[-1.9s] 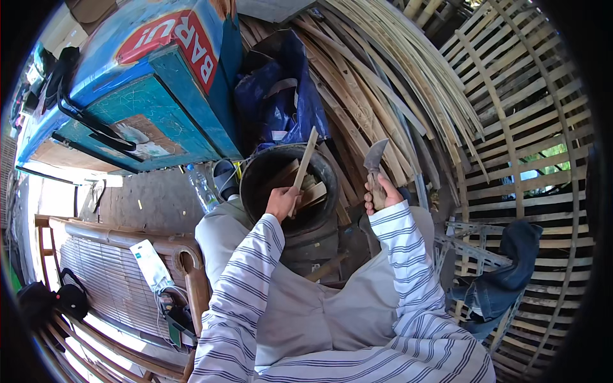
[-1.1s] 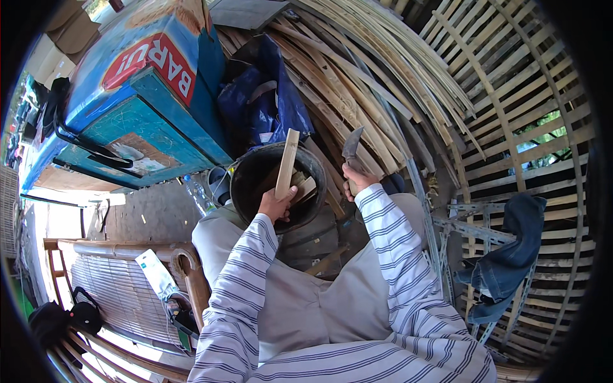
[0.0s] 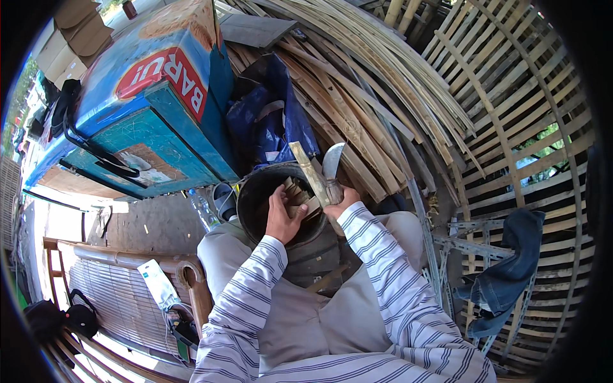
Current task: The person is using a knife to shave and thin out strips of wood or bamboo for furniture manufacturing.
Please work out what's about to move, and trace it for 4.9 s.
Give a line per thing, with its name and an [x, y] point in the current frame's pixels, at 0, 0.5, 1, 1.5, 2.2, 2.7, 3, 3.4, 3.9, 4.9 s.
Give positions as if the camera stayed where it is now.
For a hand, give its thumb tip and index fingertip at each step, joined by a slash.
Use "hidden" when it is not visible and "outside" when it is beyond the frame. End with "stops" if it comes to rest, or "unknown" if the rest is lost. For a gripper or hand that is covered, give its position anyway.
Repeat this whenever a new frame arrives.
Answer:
short flat bamboo strip: [315, 184] [298, 194] [297, 180] [294, 182] [299, 185] [297, 184] [299, 184] [298, 185] [300, 186] [294, 182]
curved knife with wooden handle: [330, 176] [339, 185] [308, 209] [303, 213] [310, 204] [316, 201] [305, 215] [304, 218] [309, 207] [301, 217]
left hand: [305, 208]/[281, 185] [265, 194]/[262, 195] [292, 209]/[298, 204] [287, 207]/[293, 203] [288, 208]/[295, 205] [284, 208]/[291, 206] [290, 210]/[294, 207] [292, 212]/[293, 209] [292, 213]/[292, 210] [282, 211]/[287, 208]
right hand: [325, 207]/[332, 189] [336, 193]/[348, 181] [315, 217]/[324, 208] [312, 216]/[322, 208] [316, 210]/[326, 204] [322, 211]/[332, 202] [313, 225]/[323, 214] [310, 226]/[319, 218] [313, 218]/[324, 211] [312, 223]/[321, 213]

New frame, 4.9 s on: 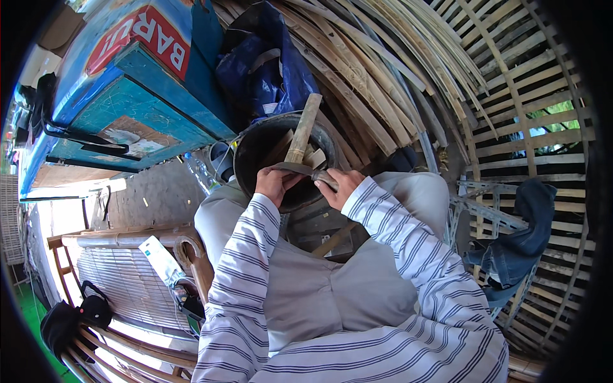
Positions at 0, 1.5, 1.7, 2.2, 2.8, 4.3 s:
curved knife with wooden handle: [310, 172] [314, 158] [309, 165] [317, 158] [309, 169] [315, 161]

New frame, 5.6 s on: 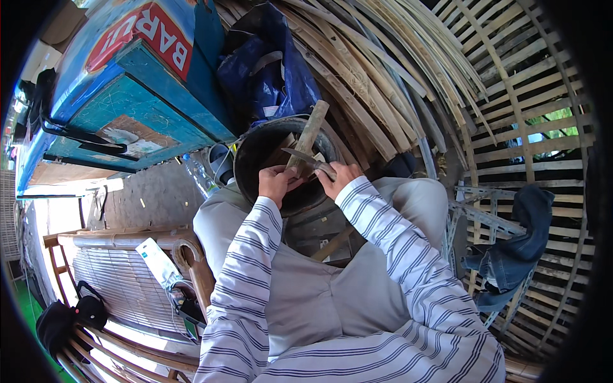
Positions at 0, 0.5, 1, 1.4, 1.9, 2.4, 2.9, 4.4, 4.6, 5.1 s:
short flat bamboo strip: [307, 140] [309, 136] [303, 136] [305, 136] [311, 142] [341, 141] [320, 138] [304, 145] [282, 124] [278, 146]
curved knife with wooden handle: [315, 163] [324, 155] [302, 171] [336, 152] [348, 134] [350, 137] [337, 134] [361, 138] [351, 125] [341, 132]
left hand: [295, 169]/[296, 167] [293, 169]/[291, 170] [292, 170]/[289, 167] [293, 170]/[290, 167] [296, 179]/[291, 174] [323, 185]/[320, 178] [269, 154]/[257, 157] [309, 174]/[302, 176] [293, 162]/[282, 162] [282, 171]/[274, 172]
right hand: [319, 174]/[331, 168] [322, 170]/[336, 165] [312, 180]/[326, 173] [331, 164]/[345, 162] [329, 145]/[336, 154] [327, 158]/[337, 154] [327, 166]/[338, 153] [356, 152]/[370, 138] [346, 143]/[360, 132] [338, 148]/[353, 135]

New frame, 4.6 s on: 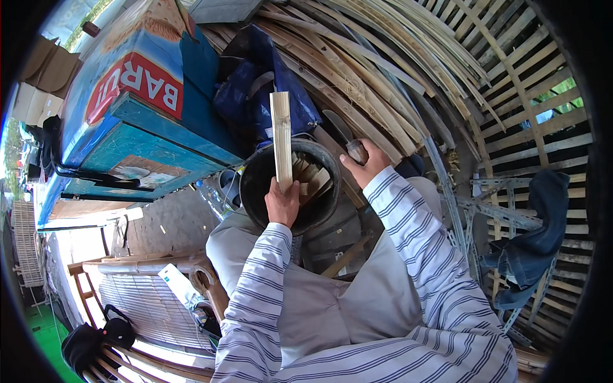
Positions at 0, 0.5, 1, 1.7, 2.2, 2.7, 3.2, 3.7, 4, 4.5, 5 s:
short flat bamboo strip: [283, 146] [284, 166] [314, 179] [314, 181] [315, 180] [318, 176] [316, 177] [314, 181] [312, 184] [313, 183] [318, 181]
curved knife with wooden handle: [349, 140] [340, 147] [332, 173] [332, 167] [334, 165] [337, 160] [335, 161] [332, 162] [329, 170] [321, 192] [326, 172]
left hand: [297, 182]/[287, 183] [290, 191]/[283, 192] [320, 193]/[326, 199] [331, 204]/[320, 204] [324, 211]/[315, 205] [324, 212]/[316, 206] [324, 213]/[317, 207] [322, 215]/[312, 209] [323, 218]/[312, 211] [327, 219]/[314, 215] [326, 212]/[321, 210]
right hand: [345, 159]/[359, 144] [338, 164]/[353, 149] [337, 186]/[346, 171] [334, 179]/[346, 173] [330, 179]/[342, 174] [330, 176]/[341, 169] [330, 178]/[342, 172] [327, 177]/[337, 169] [330, 177]/[341, 170] [327, 198]/[335, 187] [330, 179]/[341, 173]

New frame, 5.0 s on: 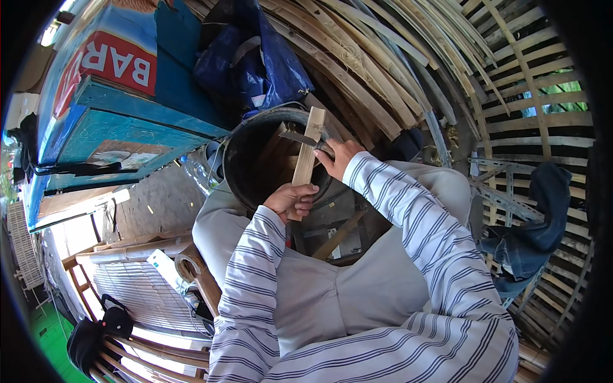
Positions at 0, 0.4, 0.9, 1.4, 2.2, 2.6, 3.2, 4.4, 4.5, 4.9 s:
short flat bamboo strip: [306, 156] [297, 155] [263, 123] [280, 106] [273, 105] [274, 104] [268, 108] [274, 106] [274, 106] [269, 106]
curved knife with wooden handle: [316, 145] [316, 136] [292, 123] [293, 123] [285, 113] [297, 122] [286, 115] [286, 117] [292, 123] [284, 117]
left hand: [316, 191]/[310, 188] [288, 181]/[280, 163] [238, 128]/[235, 120] [254, 91]/[257, 88] [252, 91]/[254, 89] [251, 86]/[254, 84] [248, 95]/[251, 93] stops
right hand: [320, 153]/[333, 146] [313, 144]/[326, 145] [295, 139]/[310, 125] [297, 138]/[307, 129] [293, 130]/[300, 124] [302, 129]/[311, 125] [289, 125]/[298, 123] [289, 131]/[300, 129] [293, 132]/[305, 130] [287, 131]/[299, 125]

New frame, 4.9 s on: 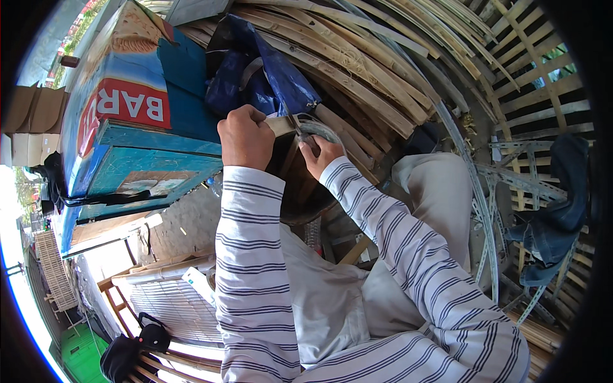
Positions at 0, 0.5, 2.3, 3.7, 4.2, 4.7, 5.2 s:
short flat bamboo strip: [278, 125] [275, 128] [286, 123] [339, 167] [331, 175] [324, 161] [321, 157]
curved knife with wooden handle: [298, 131] [304, 131] [313, 131] [359, 150] [345, 162] [346, 173] [340, 178]
left hand: [258, 119]/[261, 115] [253, 122]/[256, 120] [266, 120]/[269, 117] [338, 195]/[339, 187] [334, 202]/[339, 196] [324, 178]/[332, 188] [316, 174]/[330, 184]
right hand: [303, 145]/[314, 137] [302, 143]/[314, 132] [315, 141]/[327, 142] [361, 162]/[374, 147] [353, 175]/[357, 155] [350, 182]/[360, 166] [342, 184]/[361, 174]

